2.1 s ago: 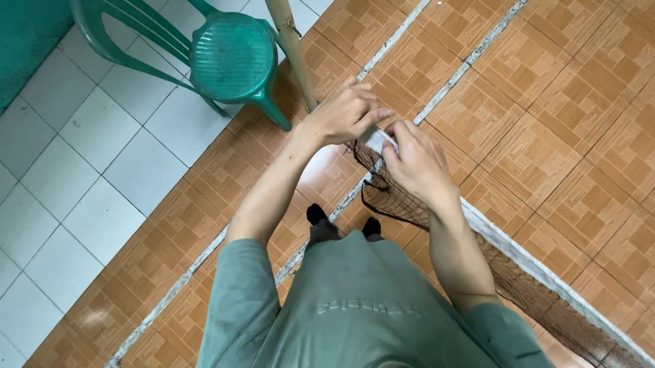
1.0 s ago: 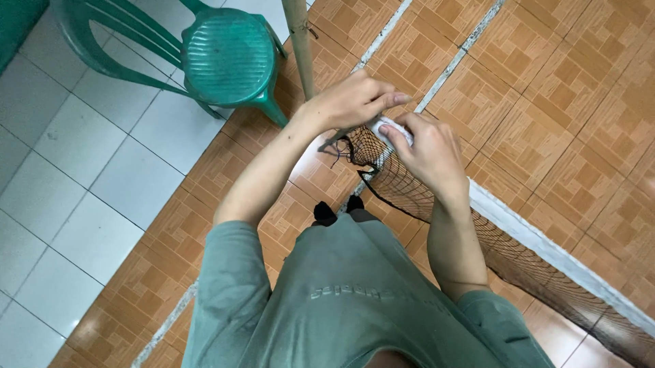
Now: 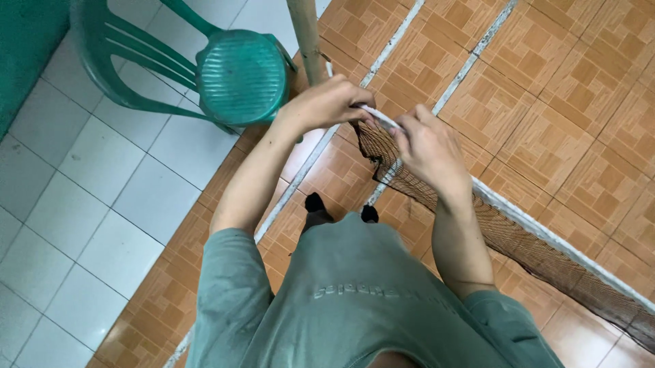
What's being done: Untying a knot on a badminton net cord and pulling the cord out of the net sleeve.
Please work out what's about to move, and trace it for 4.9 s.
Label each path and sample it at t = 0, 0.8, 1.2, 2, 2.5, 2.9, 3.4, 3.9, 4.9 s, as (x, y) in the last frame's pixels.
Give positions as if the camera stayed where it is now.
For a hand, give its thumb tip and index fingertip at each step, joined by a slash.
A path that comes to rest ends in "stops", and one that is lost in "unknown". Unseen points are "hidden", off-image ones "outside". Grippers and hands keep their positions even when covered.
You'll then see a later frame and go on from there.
badminton net with white top band: (501, 220) (448, 204) (470, 204) (466, 184) (465, 189) (467, 194) (484, 204) (483, 209) (486, 208)
tan twisted net cord: hidden (312, 144) (318, 138) (328, 125) (354, 85) (365, 95) (377, 92) stops
left hand: (368, 120)/(373, 117) (341, 113)/(358, 110) (341, 99)/(362, 101) (346, 86)/(358, 80) (353, 79)/(352, 86) (355, 88)/(355, 92) (351, 81)/(347, 83) (365, 89)/(361, 94) (369, 96)/(371, 96)
right hand: (397, 133)/(395, 130) (356, 119)/(355, 113) (377, 122)/(371, 109) (359, 94)/(356, 88) (359, 94)/(357, 84) (370, 102)/(366, 100) (397, 110)/(395, 106) (375, 100)/(371, 96) (375, 103)/(374, 98)

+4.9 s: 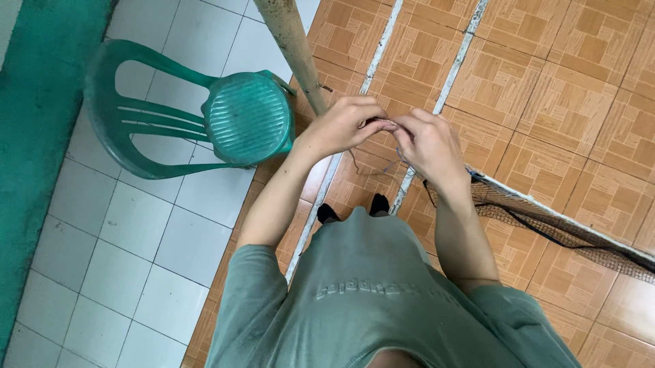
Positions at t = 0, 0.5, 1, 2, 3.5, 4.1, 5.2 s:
badminton net with white top band: (537, 218) (541, 217) (540, 224) (552, 231) (543, 233) (542, 234) (528, 235)
tan twisted net cord: (393, 123) (394, 121) (391, 127) (393, 139) stops
left hand: (387, 126)/(388, 126) (366, 118)/(368, 114) (389, 133)/(392, 129) (388, 147)/(396, 139) (372, 139)/(377, 138) (360, 138)/(366, 134) (379, 144)/(386, 143)
right hand: (394, 130)/(391, 124) (427, 132)/(422, 127) (394, 135)/(391, 128) (397, 145)/(394, 135) (409, 146)/(410, 134) (418, 143)/(420, 134) (401, 144)/(400, 133)

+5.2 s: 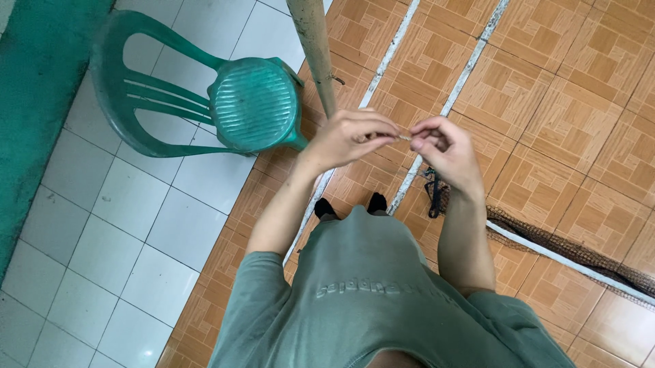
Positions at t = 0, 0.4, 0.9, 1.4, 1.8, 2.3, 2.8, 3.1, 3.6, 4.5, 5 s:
tan twisted net cord: (404, 137) (408, 135) (402, 136) (404, 130) (396, 137) (394, 130) (378, 132) (377, 133) (379, 131) (383, 140) (386, 128)
left hand: (392, 140)/(399, 140) (387, 137)/(393, 135) (394, 138)/(399, 137) (373, 129)/(378, 127) (392, 141)/(397, 140) (365, 130)/(369, 127) (362, 137)/(366, 132) (360, 137)/(365, 135) (351, 134)/(354, 130) (359, 136)/(365, 133) (356, 130)/(363, 126)
right hand: (412, 143)/(412, 131) (424, 141)/(431, 134) (409, 143)/(411, 131) (434, 138)/(438, 129) (398, 141)/(400, 129) (421, 138)/(425, 131) (391, 139)/(393, 130) (385, 142)/(388, 131) (403, 137)/(407, 130) (406, 140)/(410, 132) (413, 133)/(417, 126)

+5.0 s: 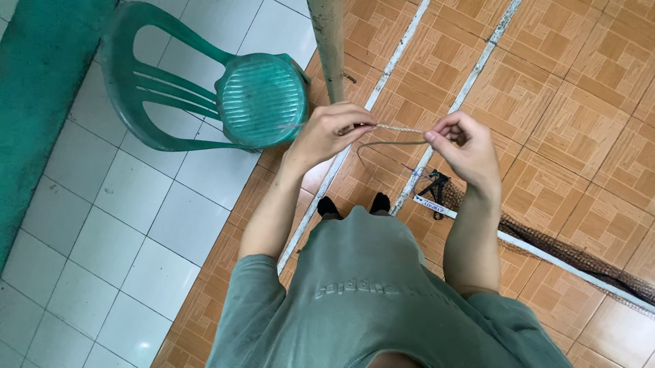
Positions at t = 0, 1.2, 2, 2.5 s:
tan twisted net cord: (401, 129) (396, 128) (374, 120) (347, 111)
left hand: (371, 130)/(378, 126) (384, 133)/(391, 128) (368, 123)/(375, 123) (345, 101)/(350, 94)
right hand: (427, 135)/(432, 127) (404, 132)/(405, 124) (379, 122)/(377, 116) (355, 111)/(352, 105)

